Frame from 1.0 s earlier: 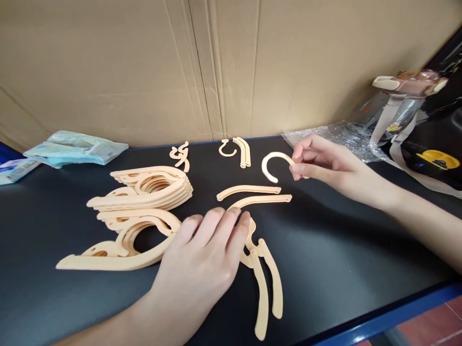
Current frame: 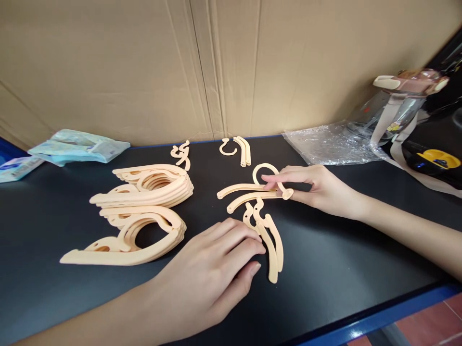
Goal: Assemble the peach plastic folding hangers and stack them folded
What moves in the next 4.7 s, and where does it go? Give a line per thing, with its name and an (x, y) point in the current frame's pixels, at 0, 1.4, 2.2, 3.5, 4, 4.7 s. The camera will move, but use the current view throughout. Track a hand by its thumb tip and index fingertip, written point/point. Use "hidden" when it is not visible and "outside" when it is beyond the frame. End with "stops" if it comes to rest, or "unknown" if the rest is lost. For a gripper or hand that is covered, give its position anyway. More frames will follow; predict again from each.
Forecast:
peach plastic hanger hook: (271, 167) (266, 187) (267, 169) (262, 188) (262, 198) (265, 195)
long curved peach hanger arm: (256, 195) (238, 218) (239, 269) (269, 256) (273, 257) (273, 256)
notched peach hanger end piece: (274, 232) (279, 241) stops
left hand: (254, 260)/(269, 260) (240, 213)/(256, 226) (258, 219)/(266, 256) (270, 254)/(256, 286) (273, 259)/(265, 287) (271, 254)/(263, 286)
right hand: (279, 191)/(259, 181) (267, 237)/(252, 209) (271, 202)/(259, 186) (273, 218)/(267, 205) (276, 219)/(277, 212) (282, 221)/(277, 211)

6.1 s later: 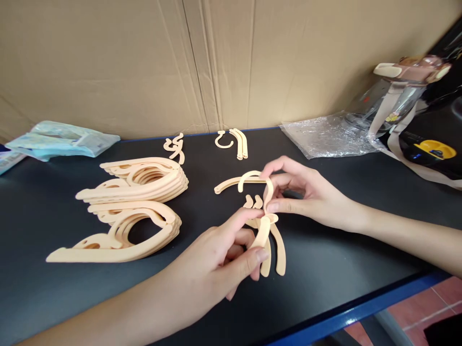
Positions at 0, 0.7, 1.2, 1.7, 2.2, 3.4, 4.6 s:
peach plastic hanger hook: (261, 176) (225, 149) (205, 168) (206, 158) (219, 169) (239, 182) (248, 181)
long curved peach hanger arm: (258, 245) (237, 219) (215, 249) (211, 254) (214, 260) (215, 294) (213, 278)
long curved peach hanger arm: (244, 180) (257, 173) (266, 170) (265, 193) (264, 202) (274, 210) (277, 216)
left hand: (269, 247)/(271, 225) (253, 217)/(251, 219) (240, 206)/(241, 192) (244, 208)/(245, 185) (250, 202)/(257, 202) (260, 221)/(259, 228) (262, 224)/(276, 211)
right hand: (266, 203)/(264, 185) (274, 171)/(275, 174) (285, 156)/(303, 178) (275, 170)/(299, 187) (267, 206)/(263, 204) (268, 225)/(275, 210) (272, 238)/(276, 224)

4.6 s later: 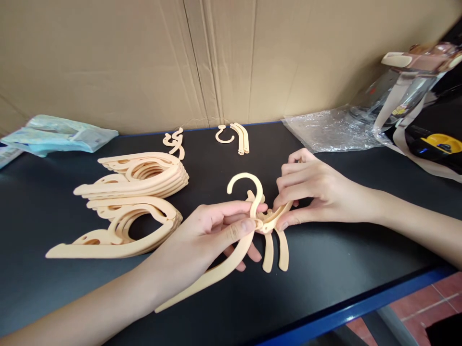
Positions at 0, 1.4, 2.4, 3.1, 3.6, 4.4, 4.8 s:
peach plastic hanger hook: (250, 176) (247, 174) (246, 170) (236, 161) (225, 195) (258, 163) (264, 164)
long curved peach hanger arm: (215, 274) (217, 274) (217, 270) (251, 223) (264, 233) (261, 190) (270, 195)
long curved peach hanger arm: (280, 211) (280, 209) (289, 202) (264, 156) (233, 185) (258, 159) (264, 162)
notched peach hanger end piece: (269, 242) (269, 242) (269, 242) (269, 242) (269, 242) (269, 242) (257, 234)
left hand: (265, 219)/(279, 206) (264, 218)/(276, 215) (265, 217)/(275, 210) (261, 226)/(261, 191) (273, 240)/(283, 220) (237, 211)/(235, 182) (247, 228)/(260, 208)
right hand: (275, 233)/(279, 219) (271, 229)/(280, 213) (266, 217)/(288, 217) (273, 188)/(270, 152) (259, 209)/(248, 189) (276, 169)/(269, 163) (282, 166)/(275, 163)

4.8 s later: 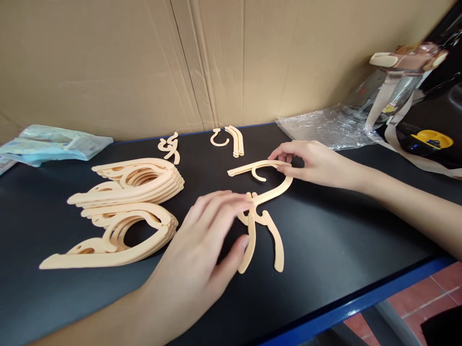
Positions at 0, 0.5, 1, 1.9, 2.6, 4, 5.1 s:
peach plastic hanger hook: (258, 166) (262, 168) (260, 169) (255, 164) (270, 153) (273, 164) (265, 165)
long curved peach hanger arm: (266, 197) (272, 196) (278, 206) (270, 225) (268, 227) (273, 229) (255, 219)
long curved peach hanger arm: (258, 164) (262, 166) (258, 168) (259, 163) (279, 153) (298, 161) (286, 178)
notched peach hanger end piece: (251, 236) (235, 230) (237, 230) (239, 245) (239, 245) hidden (234, 201)
left hand: (241, 231)/(254, 211) (240, 231)/(243, 211) (224, 233)/(236, 220) (261, 245)/(235, 260) (263, 244)/(234, 260) (244, 251)/(237, 266) (240, 229)/(243, 220)
right hand: (276, 168)/(269, 164) (276, 173)/(270, 168) (275, 219)/(273, 214) (274, 235)/(267, 234) (272, 234)/(266, 232) (277, 241)/(270, 232) (266, 189)/(273, 181)

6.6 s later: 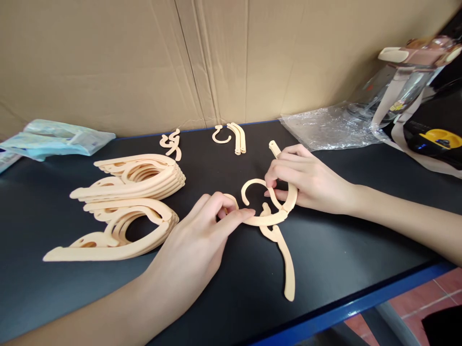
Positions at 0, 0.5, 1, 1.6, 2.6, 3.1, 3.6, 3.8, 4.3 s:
peach plastic hanger hook: (258, 182) (247, 189) (237, 186) (232, 189) (228, 208) (227, 208) (229, 204) (230, 203) (234, 205)
long curved peach hanger arm: (254, 221) (230, 175) (221, 171) (215, 173) (204, 182) (199, 182) (198, 177) stops
long curved peach hanger arm: (290, 183) (258, 207) (245, 214) (255, 225) (252, 232) (254, 236) (257, 238) (257, 239) (261, 242)
notched peach hanger end piece: (230, 200) (238, 173) (231, 169) (227, 171) (217, 175) (211, 174) (207, 169) (204, 168) (208, 171)
notched peach hanger end piece: (283, 247) (283, 247) (282, 266) (286, 251) (281, 204) (294, 229) (294, 238) (293, 240) (290, 249)
left hand: (220, 221)/(252, 215) (239, 221)/(239, 187) (243, 227)/(235, 208) (247, 235)/(250, 223) (244, 235)/(251, 237) (252, 238)/(248, 247) (251, 238)/(251, 249) (251, 237)/(250, 253) (260, 242)/(252, 255)
right hand: (272, 183)/(275, 192) (266, 206)/(249, 198) (264, 242)/(262, 225) (291, 259)/(303, 256) (277, 213)/(278, 216) (275, 213)/(283, 228) (279, 221)/(282, 237) (283, 228)/(282, 238) (295, 239)/(277, 243)

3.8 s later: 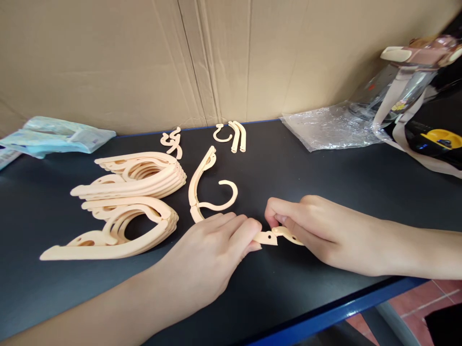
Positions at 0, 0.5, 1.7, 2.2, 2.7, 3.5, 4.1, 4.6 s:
peach plastic hanger hook: (232, 202) (236, 203) (234, 181) (244, 200) (254, 214) (270, 201) (251, 212) (251, 212)
long curved peach hanger arm: (198, 174) (200, 177) (206, 171) (234, 175) (244, 180) (251, 228) (254, 250) (257, 253)
long curved peach hanger arm: (258, 237) (262, 241) (248, 245) (259, 251) (257, 241) (285, 212) (263, 206) (265, 204)
notched peach hanger end piece: (206, 166) (209, 170) (212, 170) (240, 178) (248, 187) (247, 207) (241, 240) (243, 243)
notched peach hanger end piece: (295, 239) (291, 247) (273, 218) (248, 237) (258, 222) (275, 198) (243, 212) (261, 209)
left hand: (252, 235)/(251, 251) (262, 240)/(253, 254) (226, 216)/(246, 203) (223, 214)/(245, 197) (222, 218)/(247, 196) (236, 220)/(246, 192) (264, 261)/(251, 188) (262, 256)/(254, 190)
right hand: (285, 227)/(284, 237) (296, 238)/(278, 242) (271, 277)/(275, 233) (282, 254)/(273, 256) (285, 227)/(271, 239) (275, 189)/(269, 188) (275, 276)/(243, 205) (274, 247)/(257, 202)

